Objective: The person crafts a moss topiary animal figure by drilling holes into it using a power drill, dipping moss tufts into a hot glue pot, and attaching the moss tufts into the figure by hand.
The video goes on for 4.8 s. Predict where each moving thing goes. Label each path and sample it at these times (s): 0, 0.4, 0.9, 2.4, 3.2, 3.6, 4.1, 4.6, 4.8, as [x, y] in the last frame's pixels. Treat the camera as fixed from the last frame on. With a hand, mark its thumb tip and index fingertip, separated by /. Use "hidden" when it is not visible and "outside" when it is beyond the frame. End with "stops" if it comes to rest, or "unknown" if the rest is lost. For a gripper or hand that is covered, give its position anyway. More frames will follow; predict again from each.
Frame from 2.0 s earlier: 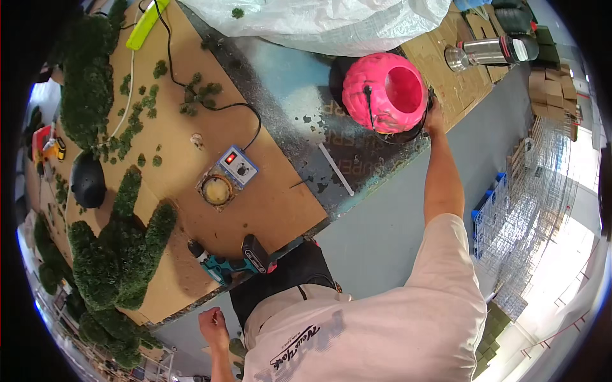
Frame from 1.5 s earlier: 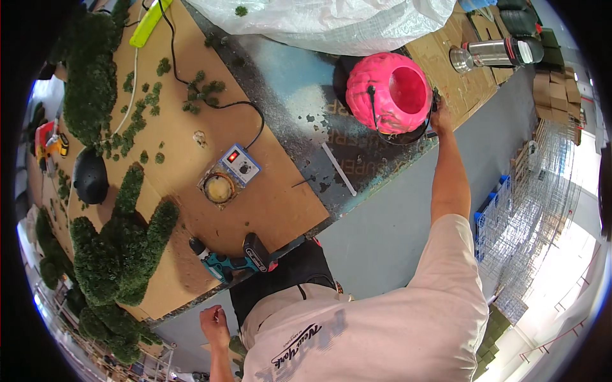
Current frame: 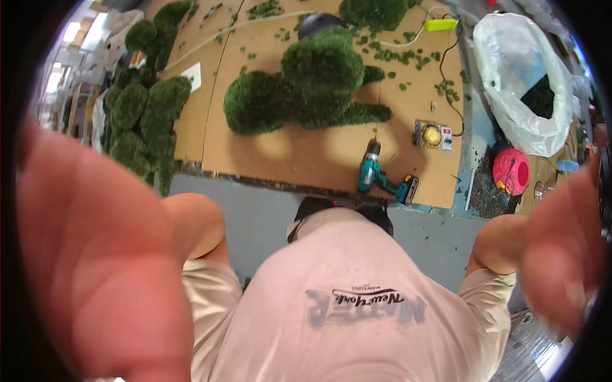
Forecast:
moss topiary animal figure: [308, 91] [308, 91] [308, 91] [308, 91] [308, 91] [308, 91] [307, 94] [302, 117] [299, 122]

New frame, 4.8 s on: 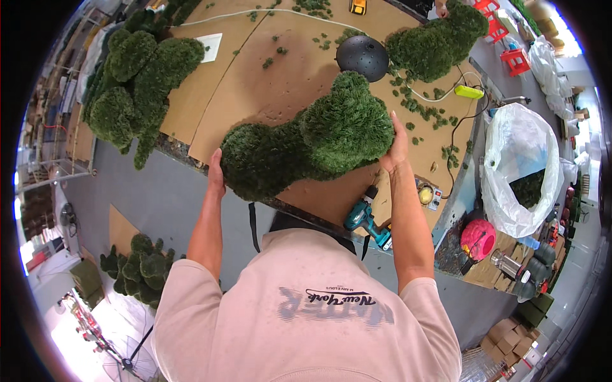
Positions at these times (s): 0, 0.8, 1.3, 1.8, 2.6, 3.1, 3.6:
moss topiary animal figure: [311, 143] [335, 154] [329, 152] [329, 146] [344, 152] [340, 152] [360, 171]
left hand: [218, 150]/[229, 147] [371, 112]/[372, 102] [371, 117]/[375, 100] [368, 119]/[377, 110] [382, 126]/[380, 110] [381, 126]/[380, 110] [371, 134]/[378, 129]
right hand: [393, 113]/[375, 111] [380, 222]/[390, 213] [363, 228]/[374, 210] [365, 233]/[377, 212] [363, 223]/[377, 200] [368, 162]/[376, 139] [370, 158]/[376, 140]

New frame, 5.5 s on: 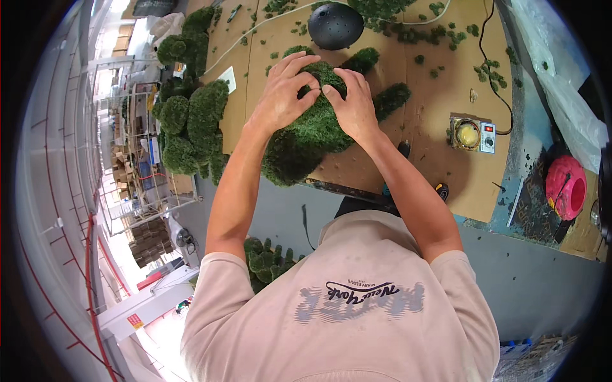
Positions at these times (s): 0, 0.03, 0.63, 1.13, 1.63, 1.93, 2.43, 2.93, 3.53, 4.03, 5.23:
teal cordless drill: [392, 186] [392, 186] [392, 186] [403, 178] [417, 151] [378, 132] [369, 124] [358, 115] [351, 109] [346, 107] [441, 196]
left hand: [313, 93]/[313, 89] [313, 93]/[313, 89] [308, 92]/[313, 84] [314, 94]/[310, 85] [314, 98]/[314, 85] [315, 100]/[314, 86] [315, 101]/[315, 86] [312, 101]/[316, 84] [312, 101]/[314, 80] [313, 104]/[315, 77] [307, 86]/[311, 71]
right hand: [327, 90]/[338, 71] [327, 90]/[338, 71] [405, 175]/[405, 154] [412, 193]/[417, 174] [399, 171]/[399, 154] [377, 161]/[374, 143] [369, 158]/[366, 143] [374, 145]/[376, 132] [368, 138]/[369, 129] [356, 137]/[360, 133] [377, 149]/[371, 134]

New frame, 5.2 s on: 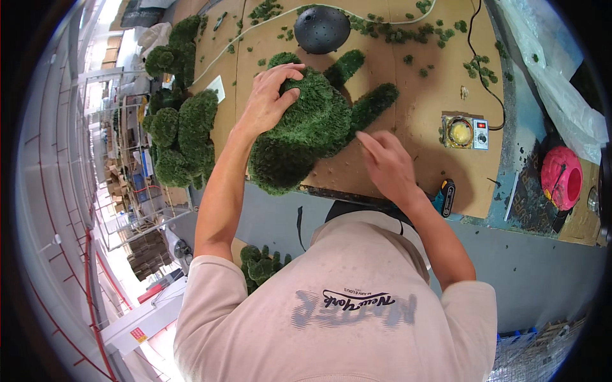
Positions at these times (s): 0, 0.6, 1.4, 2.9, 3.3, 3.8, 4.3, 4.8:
moss topiary animal figure: [304, 129] [292, 133] [295, 135] [297, 127] [295, 122] stops
small moss tuft: [423, 73] [423, 73] [423, 73] [407, 82] [328, 163] [335, 167] [374, 168] [470, 148]
left hand: [296, 93]/[299, 77] [298, 91]/[300, 76] [302, 92]/[303, 78] [298, 105]/[304, 95] [326, 160]/[327, 156] [334, 167]/[331, 165] [356, 169]/[357, 171] [349, 185]/[350, 190]
right hand: [370, 153]/[363, 139] [316, 110]/[308, 102] [323, 117]/[312, 108] [408, 86]/[406, 80] [337, 163]/[334, 153] [342, 164]/[338, 154] [385, 163]/[380, 159] [473, 148]/[473, 148]

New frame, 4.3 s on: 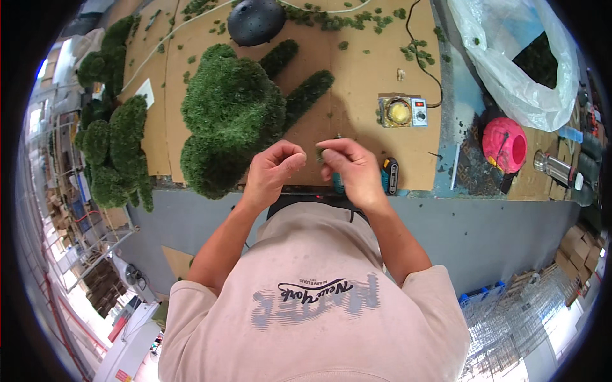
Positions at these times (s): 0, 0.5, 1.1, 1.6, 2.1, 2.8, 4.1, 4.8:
small moss tuft: [320, 154] [409, 127] [406, 126] [401, 123] [393, 111] [259, 88] [225, 89] hidden
left hand: [299, 157]/[301, 160] [293, 176]/[294, 181] [291, 178]/[291, 181] [292, 180]/[293, 182] [274, 161]/[272, 159] [237, 86]/[241, 81] [245, 79]/[252, 75] [218, 72]/[223, 56]
right hand: [330, 148]/[324, 144] [413, 127]/[412, 127] [411, 126]/[412, 125] [406, 126]/[407, 125] [402, 111]/[402, 106] [276, 87]/[274, 82] [262, 84]/[264, 80] [254, 85]/[255, 82]

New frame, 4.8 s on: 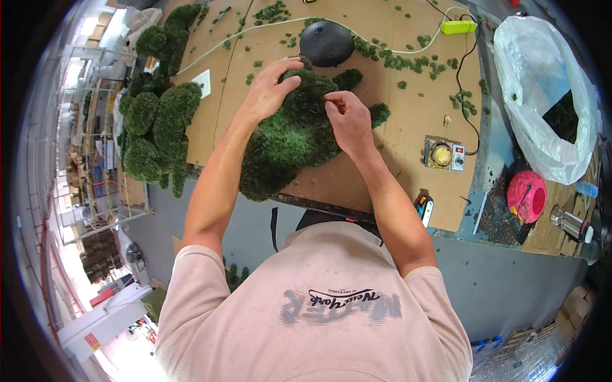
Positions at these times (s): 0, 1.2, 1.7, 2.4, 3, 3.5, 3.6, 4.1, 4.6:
teal cordless drill: [420, 207] [420, 207] [420, 207] [420, 207] [420, 207] [420, 207] [420, 207] [420, 207] [394, 206]
left hand: [299, 82]/[305, 69] [304, 92]/[306, 68] [309, 94]/[313, 71] [305, 93]/[308, 81] [303, 102]/[302, 97] [301, 103]/[305, 100] [302, 102]/[308, 99] [305, 107]/[308, 100] [302, 105]/[301, 104]
right hand: [329, 103]/[329, 101] [333, 102]/[342, 101] [342, 105]/[352, 102] [321, 105]/[346, 85] [321, 100]/[345, 85] [322, 104]/[344, 85] [322, 104]/[344, 84] [383, 147]/[401, 128] [399, 219]/[404, 195]

